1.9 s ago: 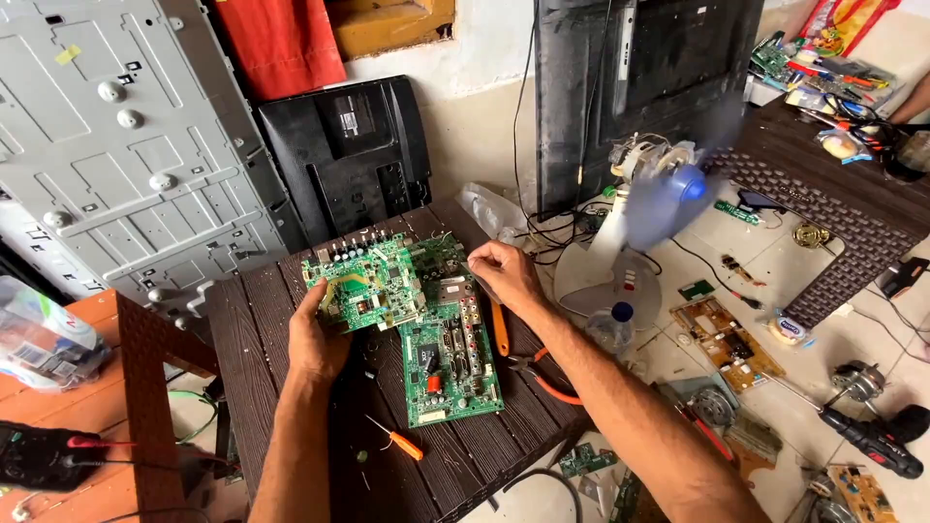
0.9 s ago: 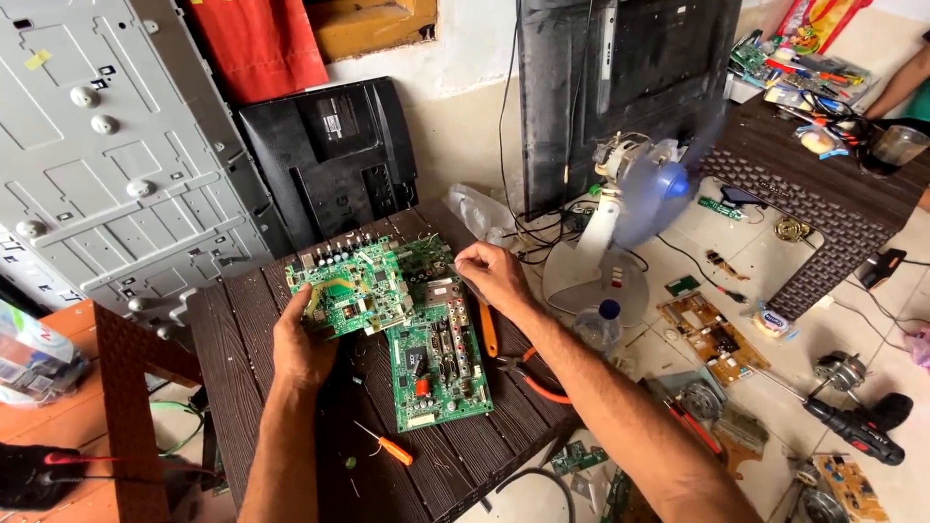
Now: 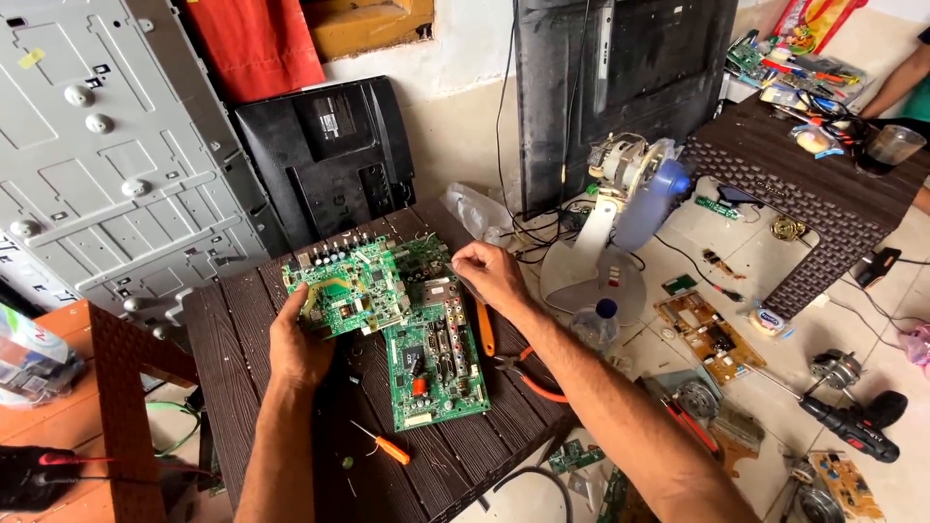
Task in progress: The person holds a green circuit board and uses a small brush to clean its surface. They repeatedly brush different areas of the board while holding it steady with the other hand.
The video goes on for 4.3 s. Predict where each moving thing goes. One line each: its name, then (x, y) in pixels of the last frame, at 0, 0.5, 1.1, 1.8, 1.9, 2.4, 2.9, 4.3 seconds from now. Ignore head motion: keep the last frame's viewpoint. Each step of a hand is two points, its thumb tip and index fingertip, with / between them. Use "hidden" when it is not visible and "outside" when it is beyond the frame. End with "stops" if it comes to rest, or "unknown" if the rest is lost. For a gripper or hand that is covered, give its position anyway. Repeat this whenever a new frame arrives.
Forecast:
green circuit board with yellow stripe: (346, 289) (346, 289) (347, 288) (346, 288) (346, 288) (347, 290) (351, 289) (352, 270)
left hand: (302, 286)/(313, 289) (301, 289)/(312, 292) (301, 288)/(308, 289) (305, 287)/(313, 286) (304, 286)/(313, 287) (305, 287)/(313, 286) (306, 291)/(315, 290) (312, 263)/(328, 262)

